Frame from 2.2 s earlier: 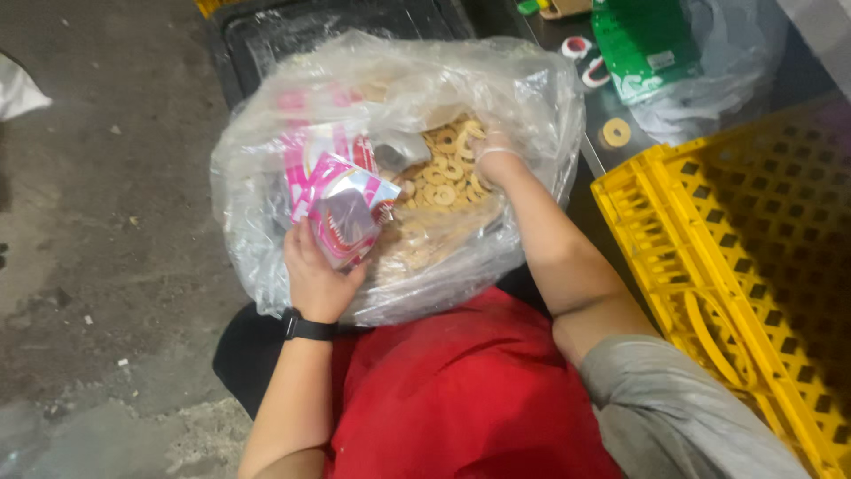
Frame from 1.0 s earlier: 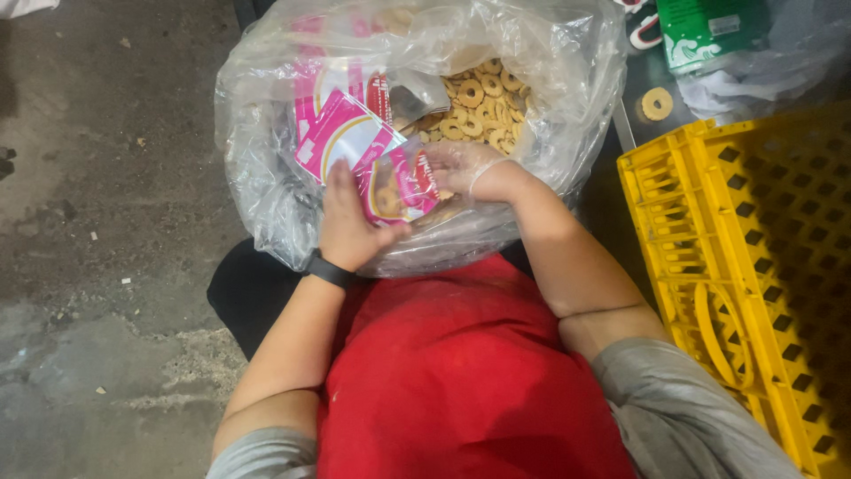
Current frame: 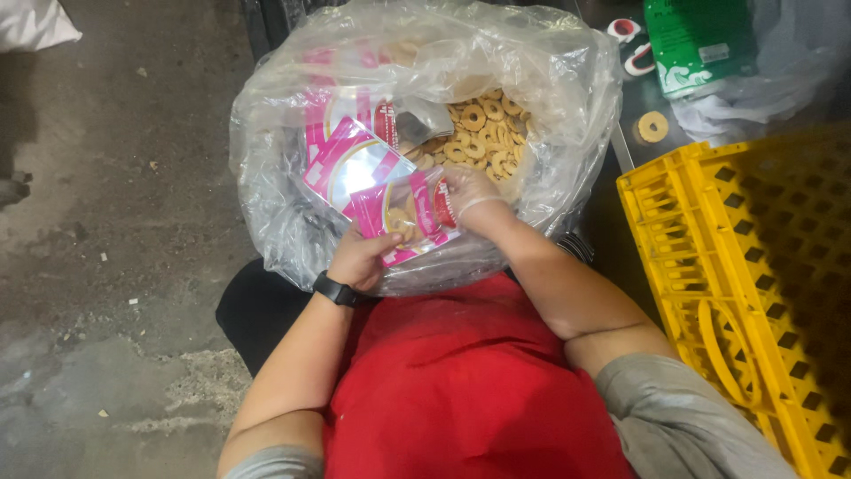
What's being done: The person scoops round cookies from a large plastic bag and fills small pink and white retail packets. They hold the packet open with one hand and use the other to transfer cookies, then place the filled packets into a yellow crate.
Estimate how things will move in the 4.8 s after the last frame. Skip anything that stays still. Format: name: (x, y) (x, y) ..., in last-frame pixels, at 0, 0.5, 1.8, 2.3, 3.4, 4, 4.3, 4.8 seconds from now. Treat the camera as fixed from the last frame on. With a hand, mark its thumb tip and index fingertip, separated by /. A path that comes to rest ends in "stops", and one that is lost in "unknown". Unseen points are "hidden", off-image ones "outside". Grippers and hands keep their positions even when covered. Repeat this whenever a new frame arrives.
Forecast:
pink and white retail packet: (406, 216) (397, 215) (410, 215) (371, 205) (352, 188) stops
left hand: (403, 233)/(399, 198) (396, 226)/(396, 196) (379, 221)/(406, 202) (344, 193)/(354, 169) (318, 184)/(335, 163) stops
right hand: (430, 200)/(423, 185) (429, 221)/(420, 212) (420, 201)/(419, 195) (418, 183)/(410, 165) (504, 142)/(504, 115) (455, 114)/(467, 109) (482, 117)/(489, 95) (480, 151)/(467, 120)

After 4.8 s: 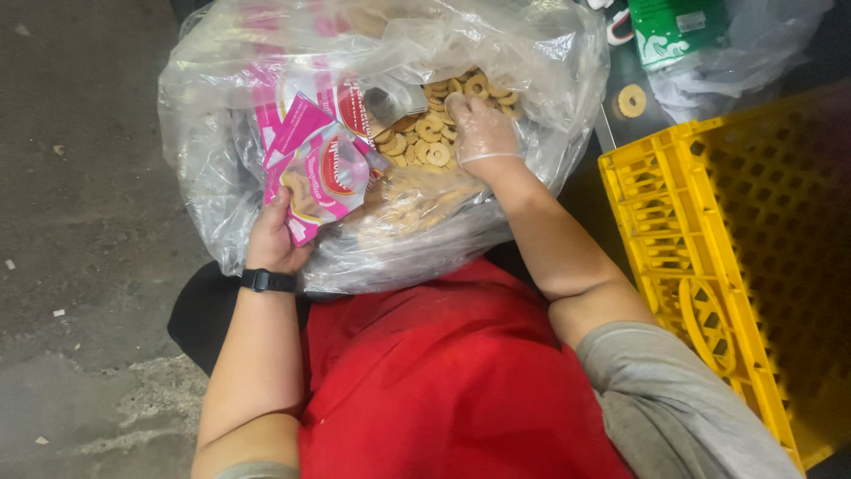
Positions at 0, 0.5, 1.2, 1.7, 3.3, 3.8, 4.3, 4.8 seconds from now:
pink and white retail packet: (319, 180) (328, 184) (386, 212) (386, 205) outside hidden hidden hidden
pink and white retail packet: (296, 128) (296, 128) (296, 128) (296, 128) hidden hidden hidden (317, 153)
left hand: (282, 175)/(298, 151) (293, 181)/(303, 150) (348, 210)/(352, 176) (370, 221)/(377, 184) unknown
right hand: (460, 131)/(445, 96) (454, 105)/(460, 82) (430, 221)/(409, 191) (436, 202)/(429, 186) (810, 245)/(814, 245) unknown

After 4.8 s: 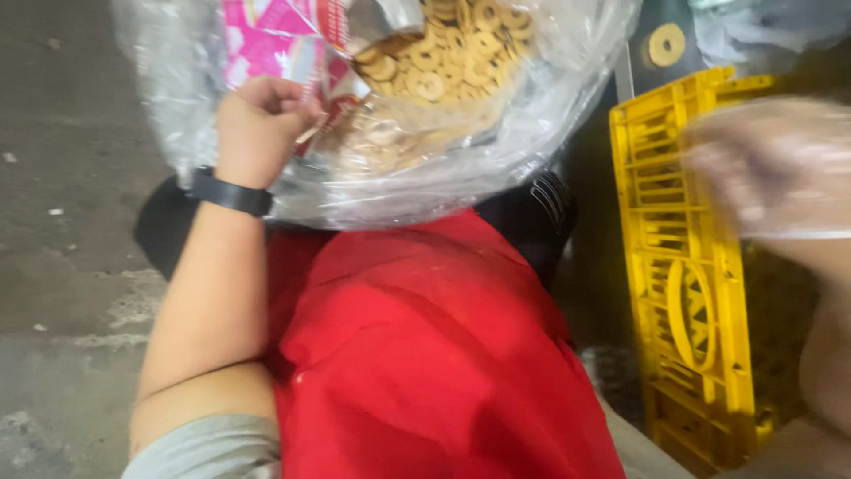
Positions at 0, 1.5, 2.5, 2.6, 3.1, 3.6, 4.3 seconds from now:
pink and white retail packet: (286, 64) (403, 146) (393, 143) (402, 128) (354, 123) (255, 83) (182, 81)
large clear plastic bag of cookies: (379, 87) (379, 87) (379, 87) (379, 87) (379, 87) (379, 87) (391, 65)
left hand: (311, 110)/(303, 97) (353, 145)/(308, 121) (325, 148)/(325, 152) (329, 153)/(315, 132) (347, 168)/(322, 93) (309, 131)/(195, 69) (275, 113)/(124, 74)
right hand: (687, 173)/(684, 148) (463, 131)/(454, 130) (445, 142)/(441, 141) (440, 143)/(437, 139) (409, 131)/(410, 114) (392, 164)/(393, 135) (436, 56)/(434, 44)

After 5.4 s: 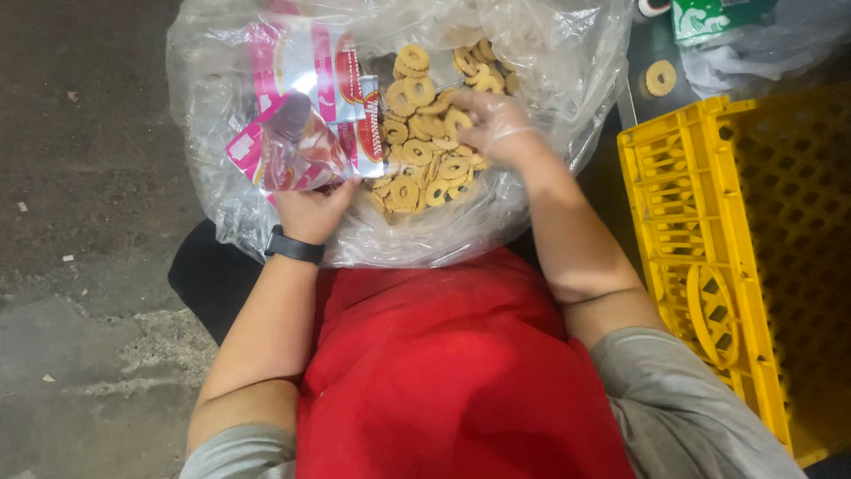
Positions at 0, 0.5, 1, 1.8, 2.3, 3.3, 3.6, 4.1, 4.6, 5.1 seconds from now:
pink and white retail packet: (298, 149) (306, 150) (301, 150) (302, 148) (311, 149) (376, 146) (365, 159) (401, 144) (367, 132) (326, 126)
stack of ring cookies: (459, 122) (430, 120) (423, 135) (442, 132) (454, 130) (458, 103) (393, 161) hidden hidden hidden
left hand: (358, 176)/(328, 144) (364, 182)/(327, 140) (362, 182)/(321, 138) (362, 182)/(319, 138) (366, 180)/(286, 125) (385, 187)/(324, 116) (386, 189)/(313, 124) (358, 169)/(322, 129) (311, 147)/(359, 124) (319, 153)/(340, 146)
right hand: (454, 135)/(449, 98) (427, 119)/(433, 113) (422, 144)/(423, 104) (405, 171)/(404, 126) (451, 147)/(444, 114) (449, 124)/(466, 64) (392, 179)/(373, 132) (422, 141)/(415, 126) (436, 142)/(420, 134) (447, 129)/(423, 107)

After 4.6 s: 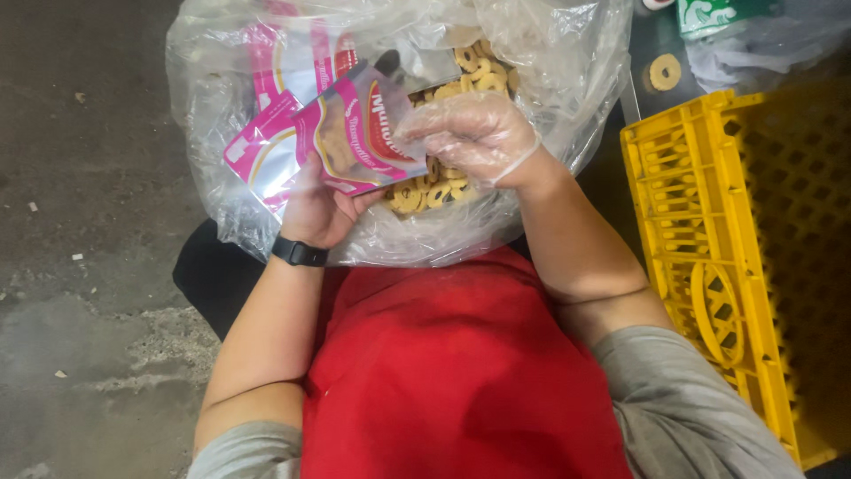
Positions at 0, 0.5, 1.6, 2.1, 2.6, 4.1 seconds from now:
pink and white retail packet: (363, 130) (324, 125) (334, 151) (328, 151) (329, 152) (343, 170)
left hand: (308, 147)/(357, 122) (317, 152)/(338, 145) (291, 147)/(321, 120) (286, 150)/(312, 121) (288, 147)/(313, 119) (295, 166)/(313, 135)
right hand: (431, 140)/(415, 133) (447, 127)/(422, 104) (453, 148)/(449, 132) (442, 163)/(427, 131) (405, 124)/(420, 94) (478, 156)/(454, 121)

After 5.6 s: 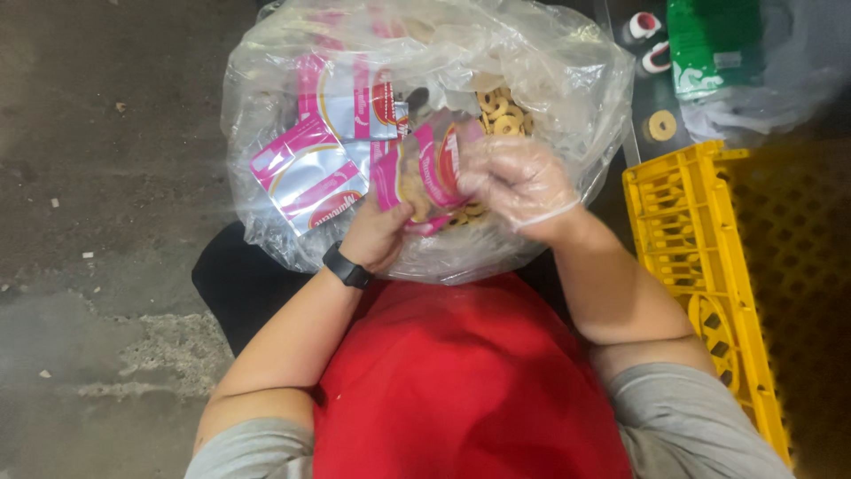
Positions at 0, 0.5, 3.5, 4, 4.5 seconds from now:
pink and white retail packet: (423, 170) (674, 106) hidden hidden hidden
pink and white retail packet: (308, 176) (308, 176) hidden (390, 150) (429, 227)
left hand: (411, 206)/(407, 157) (359, 185)/(337, 148) unknown
right hand: (459, 181)/(461, 175) (758, 109)/(764, 105) unknown

